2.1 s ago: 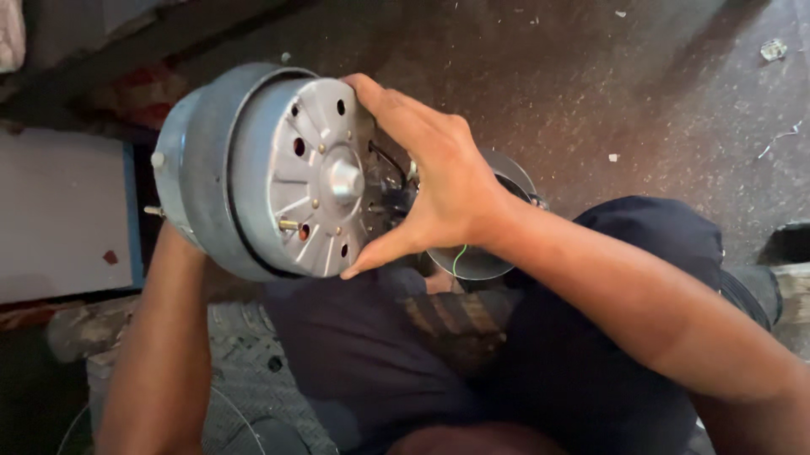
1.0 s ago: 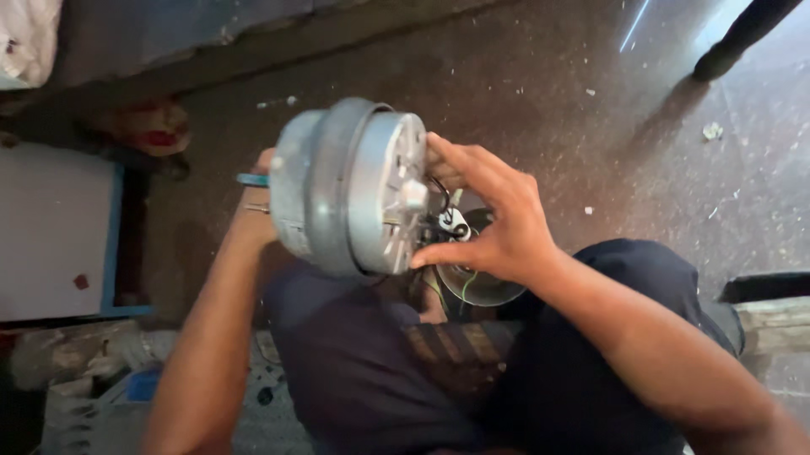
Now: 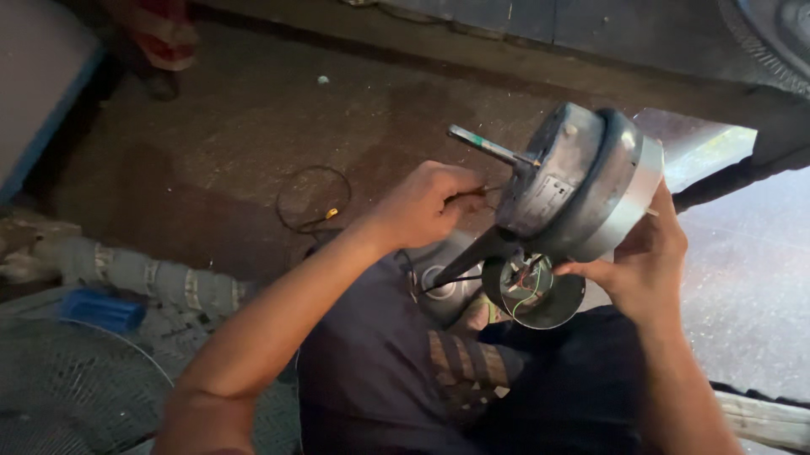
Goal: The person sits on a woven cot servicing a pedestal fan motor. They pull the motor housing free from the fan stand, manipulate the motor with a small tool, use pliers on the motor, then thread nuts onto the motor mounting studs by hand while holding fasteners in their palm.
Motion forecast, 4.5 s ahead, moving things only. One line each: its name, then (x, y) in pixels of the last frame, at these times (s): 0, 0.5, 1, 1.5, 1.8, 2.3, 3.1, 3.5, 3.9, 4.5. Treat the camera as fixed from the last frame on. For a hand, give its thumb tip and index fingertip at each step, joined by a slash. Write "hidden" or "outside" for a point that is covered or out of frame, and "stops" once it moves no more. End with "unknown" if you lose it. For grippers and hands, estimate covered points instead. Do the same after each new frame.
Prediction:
grey pedestal fan motor on its stand: (582, 185) (589, 185) (612, 200) (608, 201) (606, 201) (601, 202) (574, 190) (566, 190) (562, 185) (559, 185)
long thin metal bolt: (487, 191) (422, 129) (497, 64) (515, 99) (511, 98) (535, 100) (517, 102) (510, 104) (500, 105) (491, 106)
left hand: (479, 204)/(473, 198) (429, 143)/(435, 154) (488, 57)/(489, 51) (493, 94)/(498, 94) (491, 92)/(495, 91) (523, 97)/(526, 94) (501, 91)/(502, 93) (495, 94)/(493, 97) (486, 89)/(484, 99) (478, 88)/(473, 106)
right hand: (560, 271)/(624, 164) (595, 279)/(693, 143) (607, 276)/(733, 164) (600, 270)/(719, 165) (600, 269)/(715, 164) (597, 269)/(709, 163) (567, 267)/(653, 150) (556, 266)/(642, 147) (552, 264)/(637, 143) (550, 264)/(634, 142)

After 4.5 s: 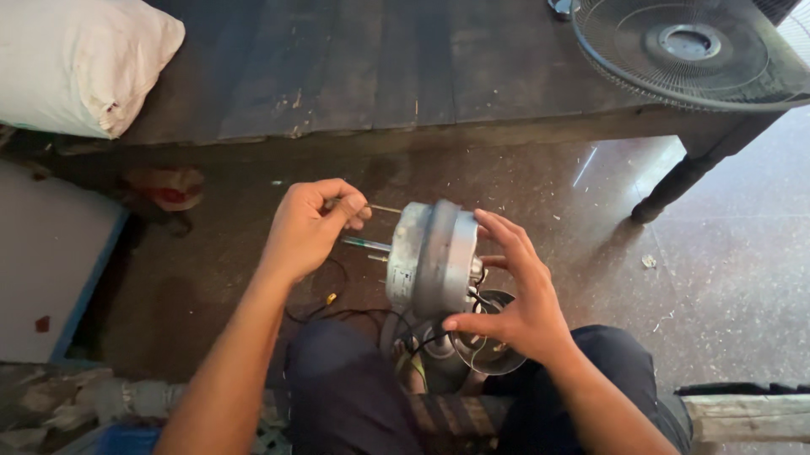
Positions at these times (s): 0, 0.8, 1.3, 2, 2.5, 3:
grey pedestal fan motor on its stand: (433, 259) (433, 260) (429, 260) (421, 260) (433, 254) (462, 257)
long thin metal bolt: (378, 207) (380, 209) (382, 208) (372, 211) (387, 205) (399, 209)
left hand: (362, 199)/(366, 211) (365, 204)/(362, 213) (366, 203)/(366, 204) (353, 209)/(349, 212) (370, 202)/(363, 207) (380, 209)/(364, 215)

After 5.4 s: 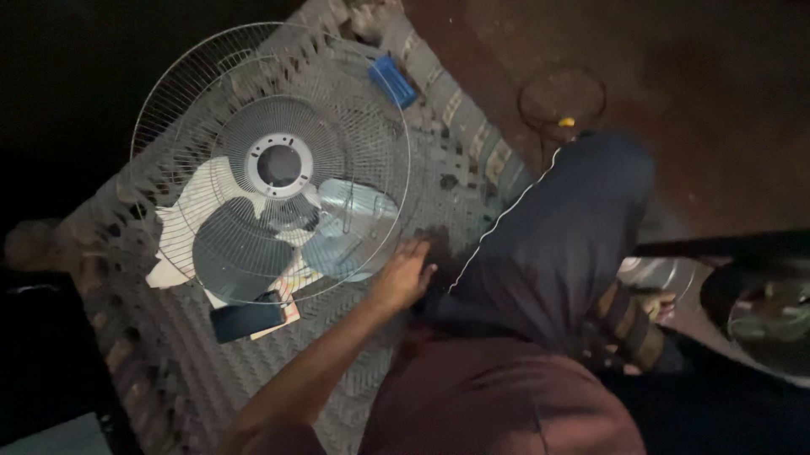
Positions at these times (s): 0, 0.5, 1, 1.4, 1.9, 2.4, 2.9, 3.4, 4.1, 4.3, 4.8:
left hand: (436, 268)/(429, 240) (616, 370)/(649, 299) outside/(761, 415) (641, 394)/(676, 373) outside (742, 365)/outside outside outside outside (805, 174)/outside (795, 241)/outside

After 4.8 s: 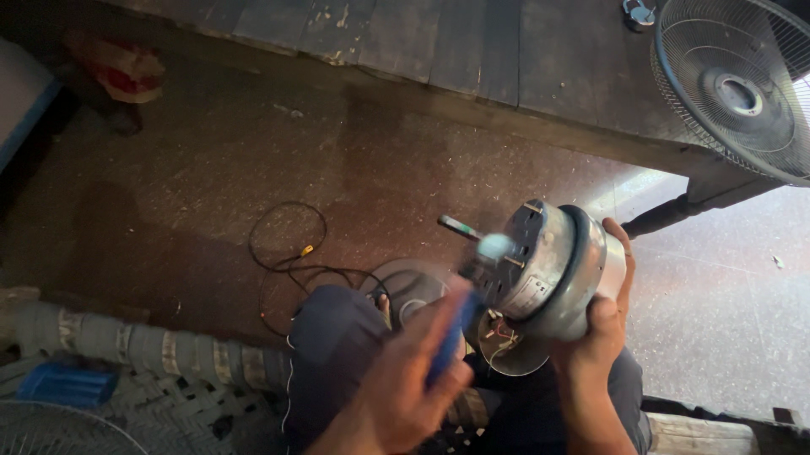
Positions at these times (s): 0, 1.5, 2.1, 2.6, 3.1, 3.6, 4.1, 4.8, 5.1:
grey pedestal fan motor on its stand: (556, 269) (557, 265) (558, 260) (555, 261) (554, 262) (554, 259) (561, 259) (529, 248) (516, 247)
blue-handled pliers: (463, 310) (433, 316) (406, 308) (375, 314) (369, 251) (403, 269) (392, 314) (556, 452) outside
left hand: (460, 372)/(443, 284) (452, 374)/(441, 298) (429, 353)/(416, 280) (427, 359)/(406, 283) (410, 278)/(401, 218) (453, 304)/(441, 229) (405, 364)/(398, 298) outside/(506, 413) (563, 331)/(488, 254)
right hand: (611, 300)/(612, 223) (632, 307)/(605, 239) (634, 299)/(604, 237) (631, 304)/(602, 241) (637, 295)/(602, 233) (632, 301)/(604, 234) (642, 299)/(622, 223) (511, 453)/(500, 444) outside/(469, 447)

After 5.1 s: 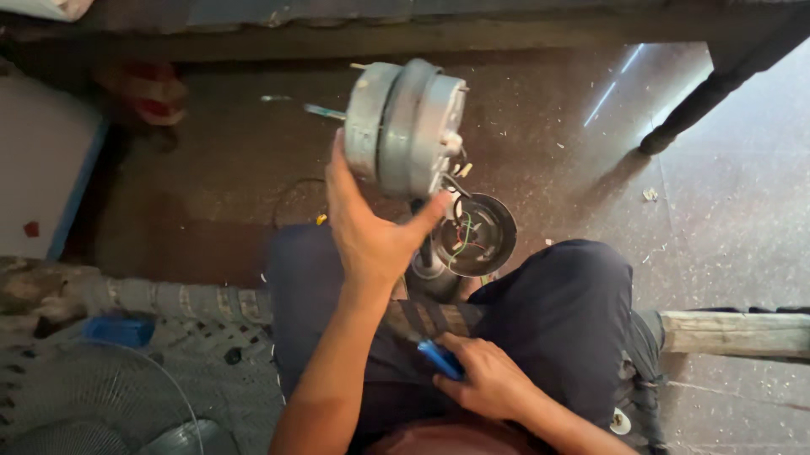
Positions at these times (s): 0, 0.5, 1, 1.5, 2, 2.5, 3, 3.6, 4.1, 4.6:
grey pedestal fan motor on its stand: (404, 129) (415, 130) (454, 131) (464, 147) (473, 144) (468, 152) (458, 153) (457, 145) (439, 128) (429, 129)
blue-handled pliers: (437, 354) (475, 338) (519, 77) (344, 128) (353, 137) (346, 154) (377, 140) (362, 134) (347, 26) outside
left hand: (449, 196)/(347, 129) (447, 187)/(359, 144) (468, 193)/(378, 159) (472, 197)/(404, 158) (485, 196)/(424, 157) (478, 199)/(422, 159) (471, 198)/(413, 160) (472, 198)/(416, 165) (459, 192)/(386, 157) (460, 179)/(370, 130)
right hand: (438, 382)/(441, 351) (476, 370)/(472, 334) (519, 188)/(480, 124) (360, 158)/(372, 134) (362, 161)/(360, 137) (356, 172)/(346, 155) (392, 157)/(394, 142) (387, 147)/(372, 143) (398, 35)/(337, 13) (500, 10)/outside

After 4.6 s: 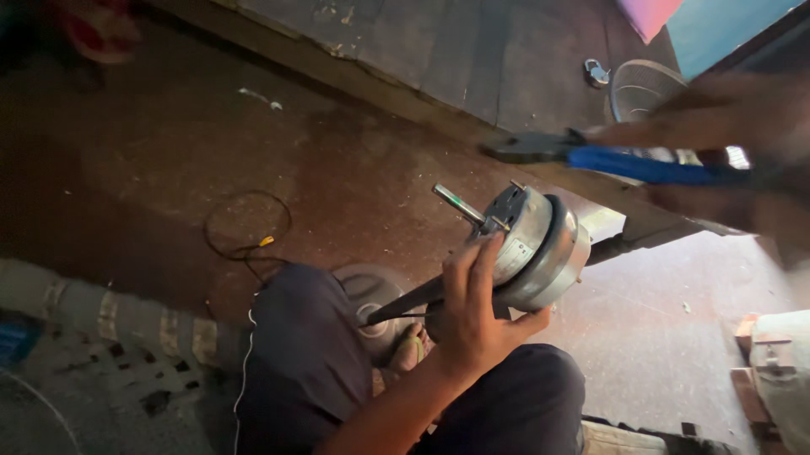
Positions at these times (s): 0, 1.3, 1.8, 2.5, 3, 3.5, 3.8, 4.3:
grey pedestal fan motor on its stand: (532, 248) (535, 249) (536, 247) (536, 250) (535, 250) (515, 250) stops
blue-handled pliers: (595, 155) (549, 141) (474, 189) (486, 203) (563, 124) outside (416, 431) (384, 426)
left hand: (544, 298)/(497, 235) (556, 312)/(510, 243) (567, 324)/(526, 254) (564, 322)/(529, 249) (561, 322)/(513, 241) (448, 250)/(416, 189) (478, 319)/(449, 248) (337, 454)/(317, 406)
right hand: (645, 199)/(599, 133) (609, 162)/(555, 143) (529, 197)/(492, 193) (538, 198)/(496, 198) (637, 171)/(594, 133) outside outside/(426, 442) (400, 450)/(384, 420)

